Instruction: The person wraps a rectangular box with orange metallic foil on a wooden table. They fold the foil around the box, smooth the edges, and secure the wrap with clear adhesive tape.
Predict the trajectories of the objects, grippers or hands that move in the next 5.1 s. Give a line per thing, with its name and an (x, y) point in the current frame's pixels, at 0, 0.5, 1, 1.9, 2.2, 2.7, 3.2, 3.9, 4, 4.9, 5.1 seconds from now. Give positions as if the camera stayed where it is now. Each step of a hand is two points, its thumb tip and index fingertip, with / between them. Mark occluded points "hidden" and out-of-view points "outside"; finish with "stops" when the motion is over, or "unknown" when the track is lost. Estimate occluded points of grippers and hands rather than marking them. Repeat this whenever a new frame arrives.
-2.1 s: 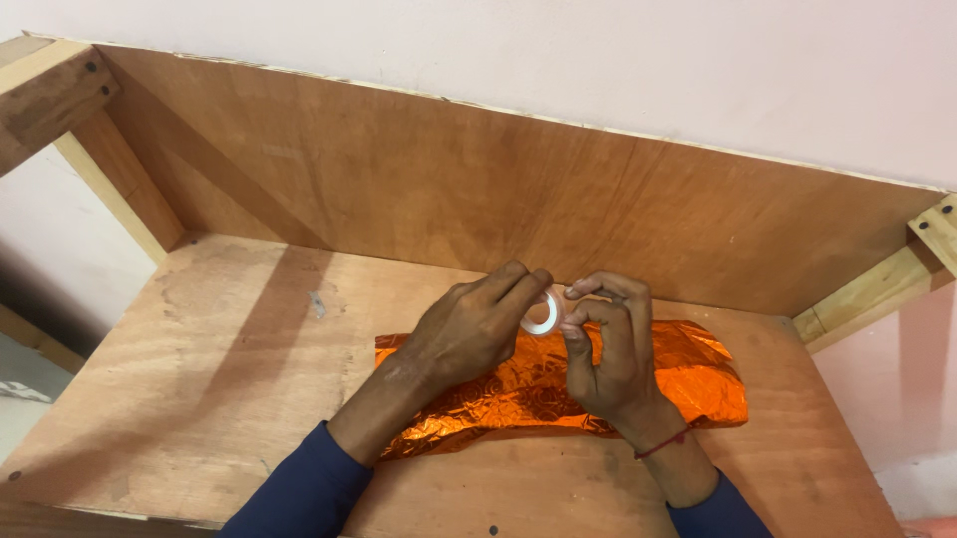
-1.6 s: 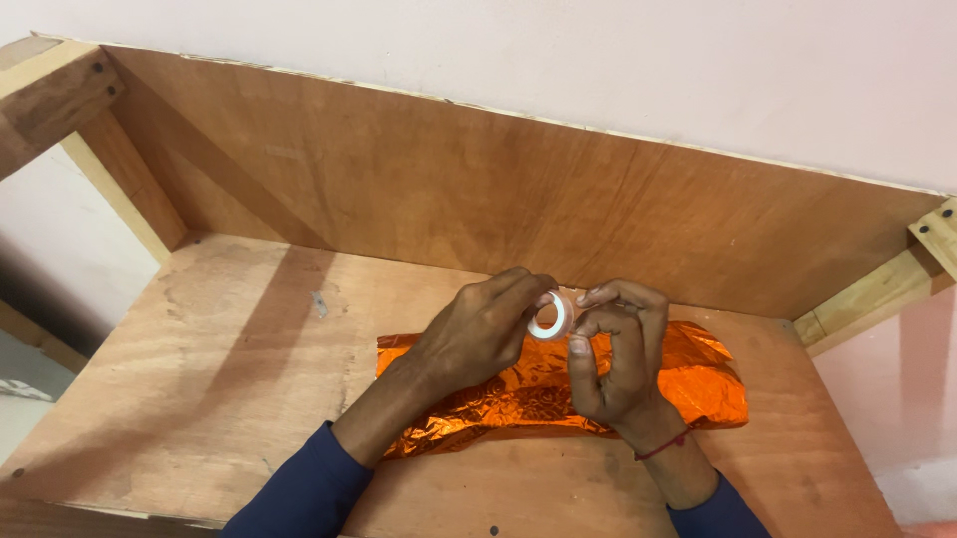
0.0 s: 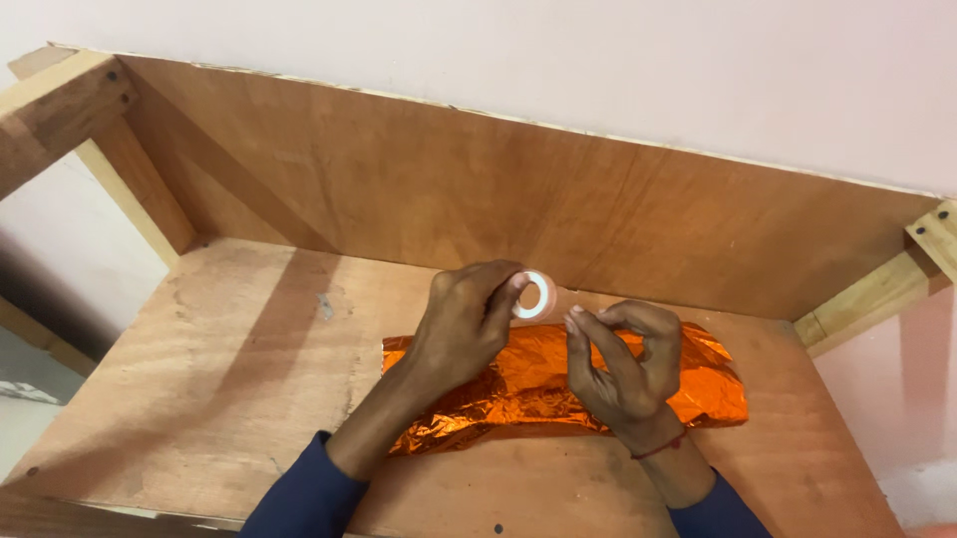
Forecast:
roll of clear tape: (531, 294) (331, 379) (272, 399) (256, 417) stops
box wrapped in orange foil: (556, 381) (556, 381) (556, 381) (561, 385) (563, 378) (569, 376) (568, 377) (568, 375) (566, 376) (571, 388) (578, 401)
left hand: (522, 279)/(524, 274) (319, 367)/(318, 344) (261, 390)/(243, 382) (535, 488)/(542, 433) (545, 468)/(555, 414) (526, 415)/(539, 372) (529, 396)/(532, 377) (519, 402)/(549, 353) (524, 399)/(550, 355) (549, 422)/(551, 409) (561, 422)/(558, 408)
right hand: (575, 316)/(579, 314) (555, 334)/(558, 326) (655, 361)/(656, 360) (592, 384)/(588, 347) (601, 355)/(595, 343) (608, 357)/(607, 353) (583, 388)/(588, 378) (580, 422)/(584, 385) (584, 423)/(586, 387) (593, 447)/(594, 399) (582, 472)/(597, 418)

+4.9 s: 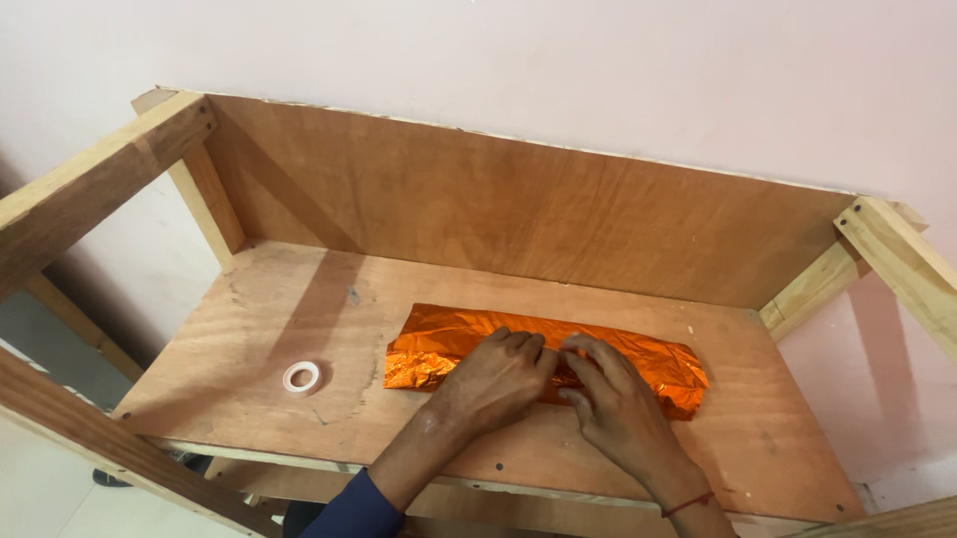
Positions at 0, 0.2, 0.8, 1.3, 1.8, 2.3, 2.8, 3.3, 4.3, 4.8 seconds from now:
left hand: (532, 375)/(533, 365) (541, 372)/(537, 359) (546, 318)/(538, 315) (546, 311)/(539, 305) (545, 345)/(542, 338) (545, 342)/(543, 334) (545, 357)/(542, 349) (535, 366)/(536, 359) (521, 373)/(530, 369) (517, 372)/(530, 367)
right hand: (567, 394)/(566, 353) (557, 409)/(566, 363) (541, 389)/(558, 347) (532, 382)/(555, 335) (577, 373)/(568, 350) (567, 379)/(566, 354) (581, 386)/(574, 354) (597, 385)/(576, 341) (635, 380)/(614, 353) (671, 404)/(649, 382)

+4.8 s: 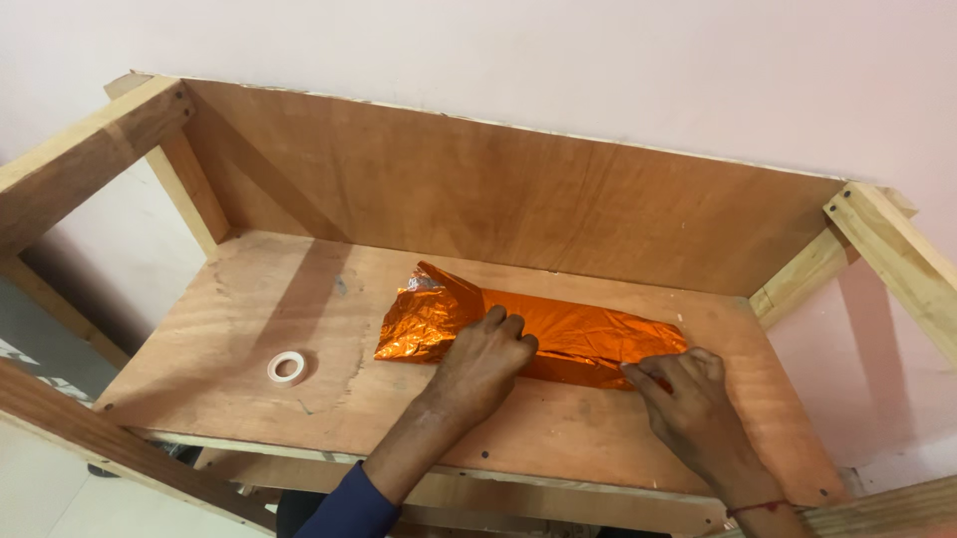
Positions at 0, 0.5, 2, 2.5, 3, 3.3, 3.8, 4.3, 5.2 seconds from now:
right hand: (655, 391)/(632, 369) (671, 368)/(669, 342) (669, 349)/(656, 327) (668, 347)/(655, 323) (732, 366)/(715, 351) (638, 381)/(630, 365) (562, 398)/(592, 345) (558, 396)/(608, 349) (551, 361)/(546, 339)

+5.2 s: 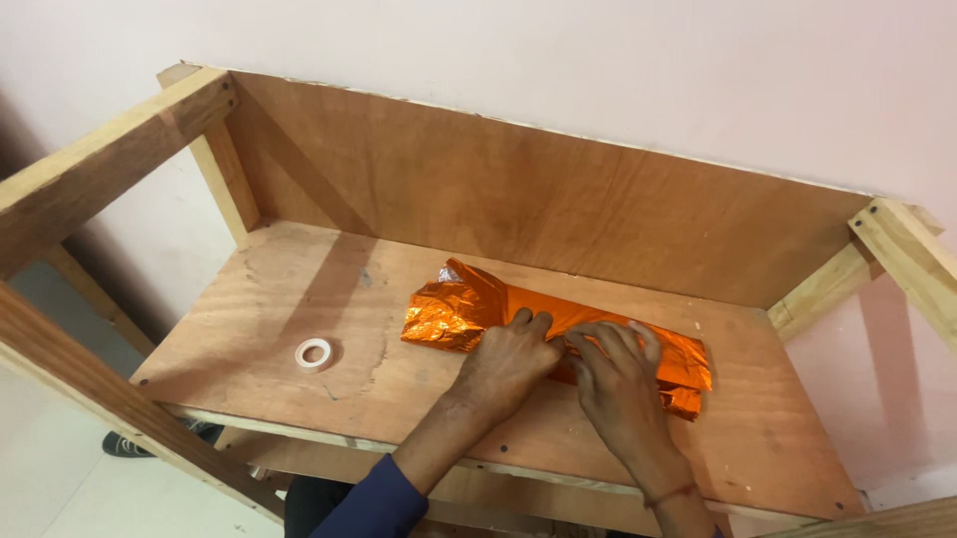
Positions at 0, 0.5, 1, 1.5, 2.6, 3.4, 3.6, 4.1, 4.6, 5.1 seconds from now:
left hand: (540, 358)/(544, 350) (534, 357)/(546, 343) (534, 351)/(544, 335) (517, 352)/(538, 333) (312, 365)/(308, 353) (536, 360)/(559, 329) (519, 371)/(534, 332) (477, 344)/(501, 326) (431, 292)/(466, 237) (437, 276)/(450, 269)
right hand: (577, 361)/(574, 339) (568, 360)/(570, 345) (578, 368)/(556, 338) (584, 362)/(578, 332) (595, 369)/(568, 337) stops

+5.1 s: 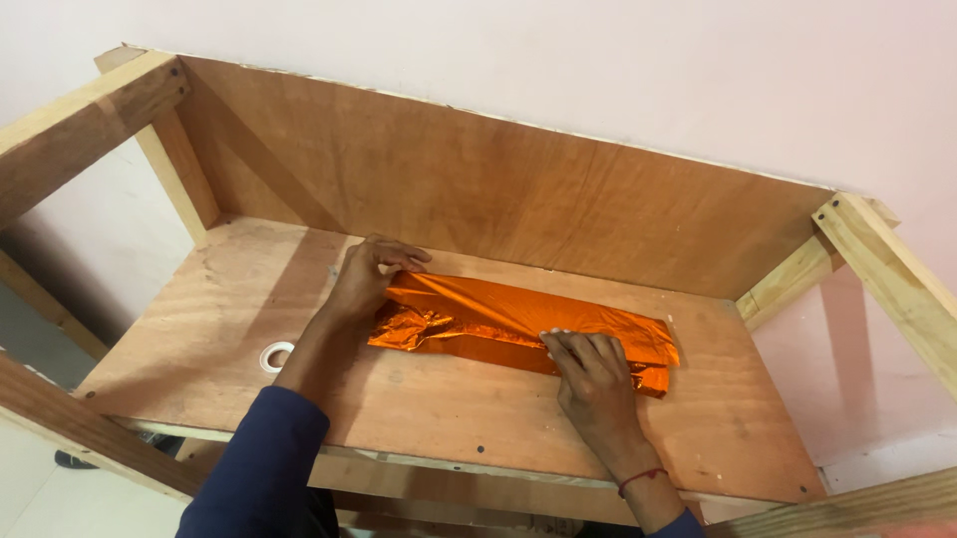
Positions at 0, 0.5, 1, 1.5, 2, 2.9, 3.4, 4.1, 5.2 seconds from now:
roll of clear tape: (277, 357) (277, 357) (277, 357) (277, 357) (277, 357) (277, 357) (277, 357) hidden (622, 362)
left hand: (405, 273)/(419, 264) (457, 259)/(491, 243) (451, 341)/(488, 336) (506, 366)/(514, 318) (498, 340)/(503, 334) (509, 346)/(521, 328) (526, 345)/(524, 329) (506, 338)/(506, 323) (503, 351)/(517, 326)
right hand: (568, 361)/(548, 333) (571, 366)/(546, 335) (567, 364)/(545, 337) (567, 365)/(545, 337) (564, 363)/(545, 337) (576, 362)/(571, 344) (507, 325)/(508, 318) (271, 376)/(269, 371) (630, 378)/(636, 364)

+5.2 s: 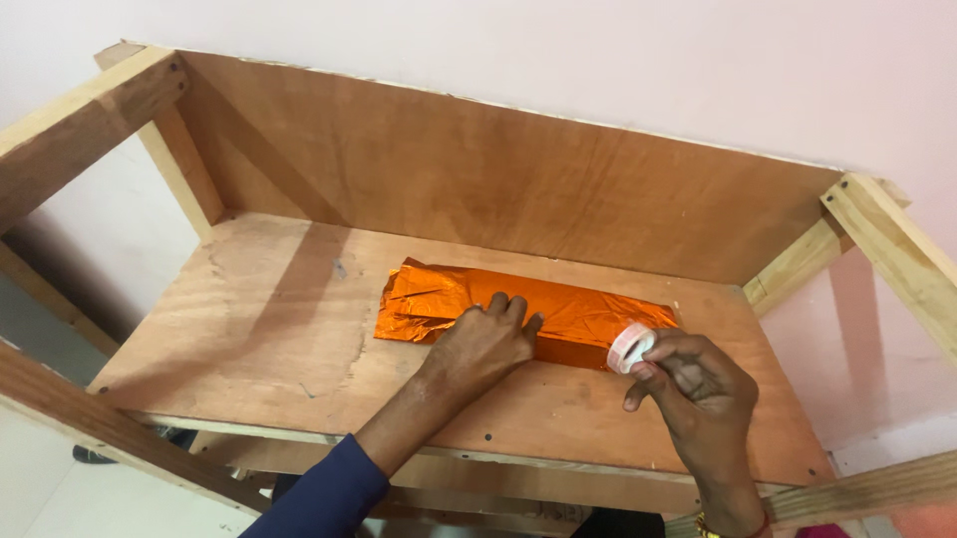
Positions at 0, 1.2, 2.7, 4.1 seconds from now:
roll of clear tape: (631, 348) (554, 315) (547, 312) (547, 311)
right hand: (639, 365)/(645, 350) (557, 313)/(563, 293) (545, 298)/(552, 301) (547, 320)/(562, 293)

